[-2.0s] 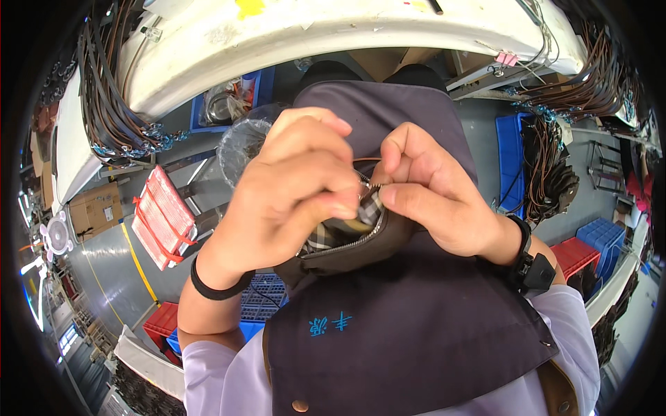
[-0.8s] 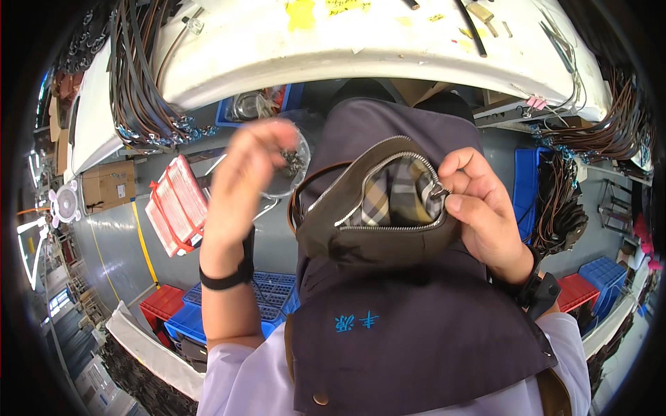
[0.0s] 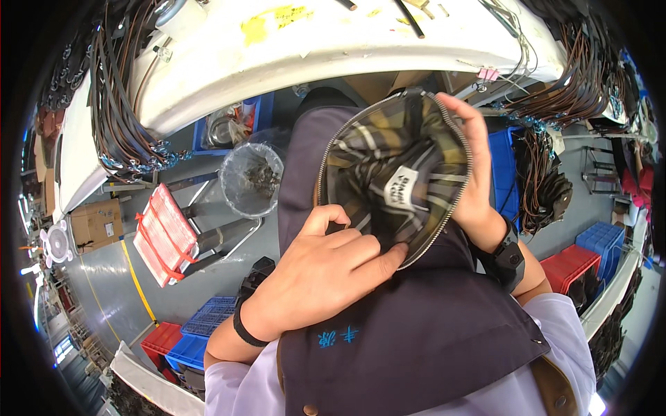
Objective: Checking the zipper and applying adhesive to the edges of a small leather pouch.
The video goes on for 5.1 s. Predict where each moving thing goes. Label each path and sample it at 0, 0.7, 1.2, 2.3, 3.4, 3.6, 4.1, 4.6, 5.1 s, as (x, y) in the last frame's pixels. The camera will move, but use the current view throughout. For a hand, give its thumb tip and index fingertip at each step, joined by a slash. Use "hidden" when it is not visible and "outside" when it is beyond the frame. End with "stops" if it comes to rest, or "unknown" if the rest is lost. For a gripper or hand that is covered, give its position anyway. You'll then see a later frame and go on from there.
dark olive zippered pouch with plaid lining: (393, 179) (422, 171) (410, 192) (400, 204) (400, 191) (400, 188) (380, 183) (384, 177) (394, 182)
left hand: (377, 268)/(390, 258) (315, 237)/(350, 204) (348, 248)/(362, 237) (379, 212)/(348, 223) (368, 223)/(362, 218) (367, 230)/(360, 225) (229, 79)/(228, 86) (222, 65)/(208, 59) (377, 219)/(354, 175)
right hand: (424, 152)/(440, 99) (475, 135)/(468, 99) (462, 148)/(450, 114) (394, 229)/(399, 232) (395, 198)/(413, 224) (395, 179)/(408, 214) (402, 166)/(375, 187) (403, 153)/(384, 180) (397, 161)/(401, 193)

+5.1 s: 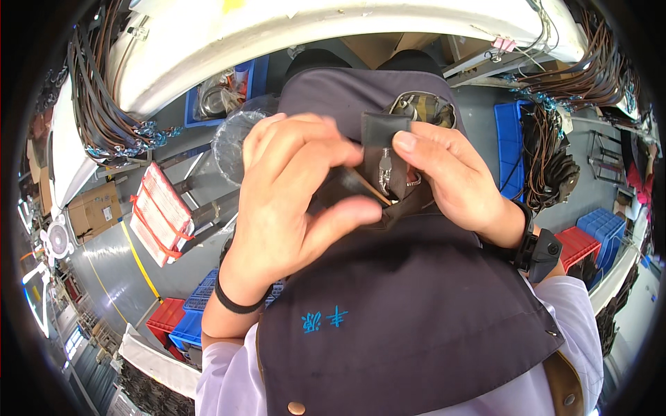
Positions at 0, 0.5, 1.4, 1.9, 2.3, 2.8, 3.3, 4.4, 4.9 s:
dark olive zippered pouch with plaid lining: (395, 161) (395, 175) (395, 199) (366, 129) (371, 135) (364, 103) (355, 86) (350, 89) (352, 97)
black-handled flat brush: outside outside outside outside outside outside hidden outside (464, 212)
left hand: (375, 206)/(347, 153) (356, 231)/(379, 250) (380, 201)/(381, 201) (345, 158)/(347, 146) (381, 204)/(378, 189) (318, 168)/(333, 154) (312, 149)/(330, 136) (340, 167)/(342, 141) (361, 174)/(354, 155)
right hand: (400, 136)/(404, 174) (466, 145)/(417, 150) (367, 107)/(407, 149) (362, 191)/(383, 110) (402, 150)/(386, 120) outside unknown

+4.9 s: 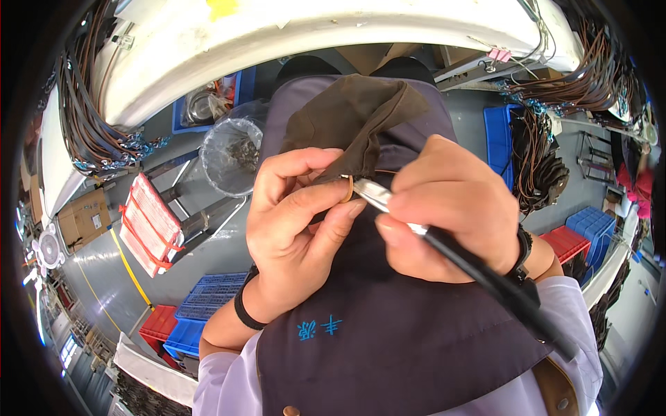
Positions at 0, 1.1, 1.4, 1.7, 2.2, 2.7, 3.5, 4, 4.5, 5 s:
dark olive zippered pouch with plaid lining: (349, 123) (341, 133) (337, 131) (345, 132) (334, 125) (345, 191) (343, 157) (361, 156) (344, 158) (341, 150)
black-handled flat brush: (463, 260) (462, 256) (461, 243) (452, 198) (408, 195) (441, 229) (442, 202) (445, 211) (438, 209) (429, 209)
left hand: (357, 203)/(351, 185) (344, 203)/(337, 187) (337, 199)/(330, 182) (343, 221)/(344, 198) (308, 200)/(292, 172) (312, 168)/(317, 194) (295, 242)/(285, 251) (310, 191)/(326, 164) (295, 148)/(323, 125) (299, 132)/(317, 120)
right hand: (381, 220)/(388, 204) (373, 196)/(381, 190) (381, 197)/(392, 196) (394, 205)/(401, 128) (355, 172)/(348, 144) (387, 208)/(402, 163) (391, 172)/(416, 119) (388, 186)/(414, 128) (373, 192)/(397, 137) (374, 159)/(393, 154)

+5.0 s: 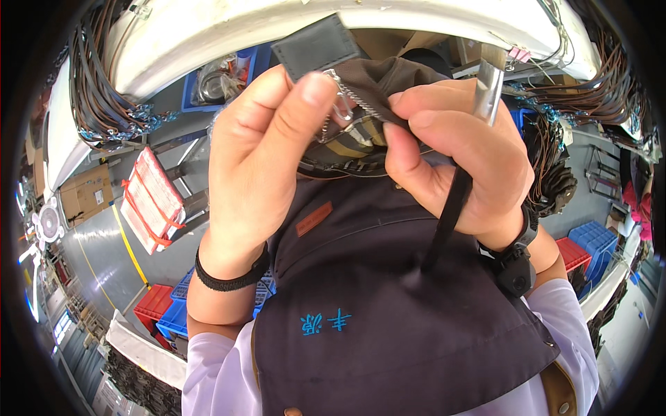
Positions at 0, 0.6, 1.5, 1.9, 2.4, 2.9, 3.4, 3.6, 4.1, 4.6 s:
dark olive zippered pouch with plaid lining: (364, 114) (373, 118) (387, 120) (385, 112) (387, 115) (385, 115) (385, 118) (392, 122) (388, 125) (393, 129)
black-handled flat brush: (463, 172) (505, 143) (461, 282) (438, 287) (451, 276) (467, 266) (484, 259) (478, 271) (534, 207) (563, 135)
left hand: (321, 91)/(340, 84) (319, 124)/(339, 121) (344, 162)/(365, 151) (351, 157)/(371, 146) (345, 150)/(366, 146) (346, 151)/(366, 148) (352, 154)/(367, 148) (363, 156)/(377, 150) (365, 156)/(378, 151) (354, 159)/(370, 150)
right hand: (396, 131)/(420, 121) (429, 106)/(454, 58) (401, 203)/(405, 190) (381, 203)/(385, 193) (402, 190)/(399, 180) (409, 185)/(412, 169) (402, 186)/(410, 168) (407, 210)/(413, 197) (419, 152)/(441, 127) (533, 125)/(513, 88)

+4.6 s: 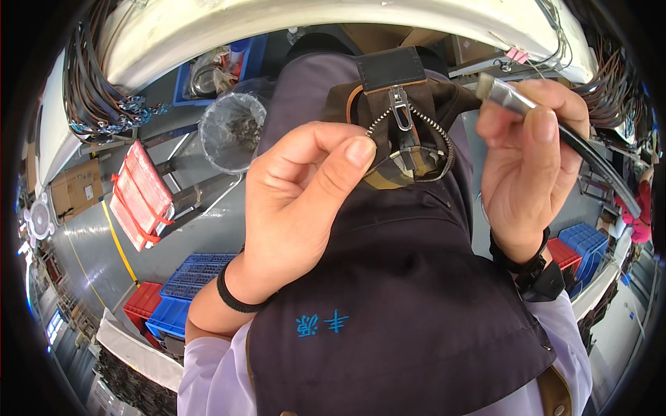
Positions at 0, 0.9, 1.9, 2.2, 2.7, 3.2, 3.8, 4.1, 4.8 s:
dark olive zippered pouch with plaid lining: (398, 123) (379, 156) (387, 161) (391, 157) (399, 148) (396, 150) (400, 146) stops
black-handled flat brush: (570, 137) (519, 212) (497, 222) (484, 214) (507, 195) (519, 181) (506, 253) (502, 260) (507, 266)
left hand: (355, 153)/(372, 144) (352, 229)/(369, 238) (349, 223)/(364, 234) (382, 209)/(371, 191) (399, 168)/(394, 171) (378, 129)/(406, 128) (390, 148)/(408, 147) (393, 145)/(405, 158) (390, 151)/(402, 160)
right hand: (541, 125)/(522, 88) (448, 243)/(457, 202) (417, 246)/(461, 208) (415, 198)/(443, 182) (421, 194)/(481, 149) (487, 174)/(468, 88) (437, 185)/(450, 165) (428, 200)/(441, 182) (428, 226)/(444, 201)

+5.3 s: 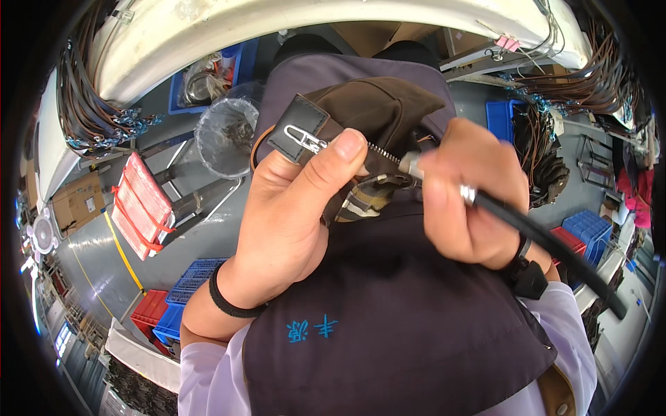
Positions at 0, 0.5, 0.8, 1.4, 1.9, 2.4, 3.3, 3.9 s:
dark olive zippered pouch with plaid lining: (369, 140) (334, 120) (309, 108) (331, 110) (373, 66) (418, 64) (376, 103) (373, 130)
black-handled flat brush: (515, 220) (514, 209) (460, 174) (464, 126) (517, 128) (538, 198) (511, 163) (511, 178)
left hand: (347, 138)/(365, 139) (245, 118)/(310, 104) (286, 150)/(290, 117) (342, 206)/(340, 229) (247, 163)/(237, 148) (382, 127)/(415, 96) (352, 150)/(354, 131) (307, 98)/(346, 126)
right hand: (413, 184)/(419, 173) (446, 194)/(461, 107) (356, 161)/(393, 97) (392, 101)/(423, 67) (466, 81)/(503, 56) (439, 159)/(500, 129) (435, 142)/(477, 119) (421, 135)/(453, 111)

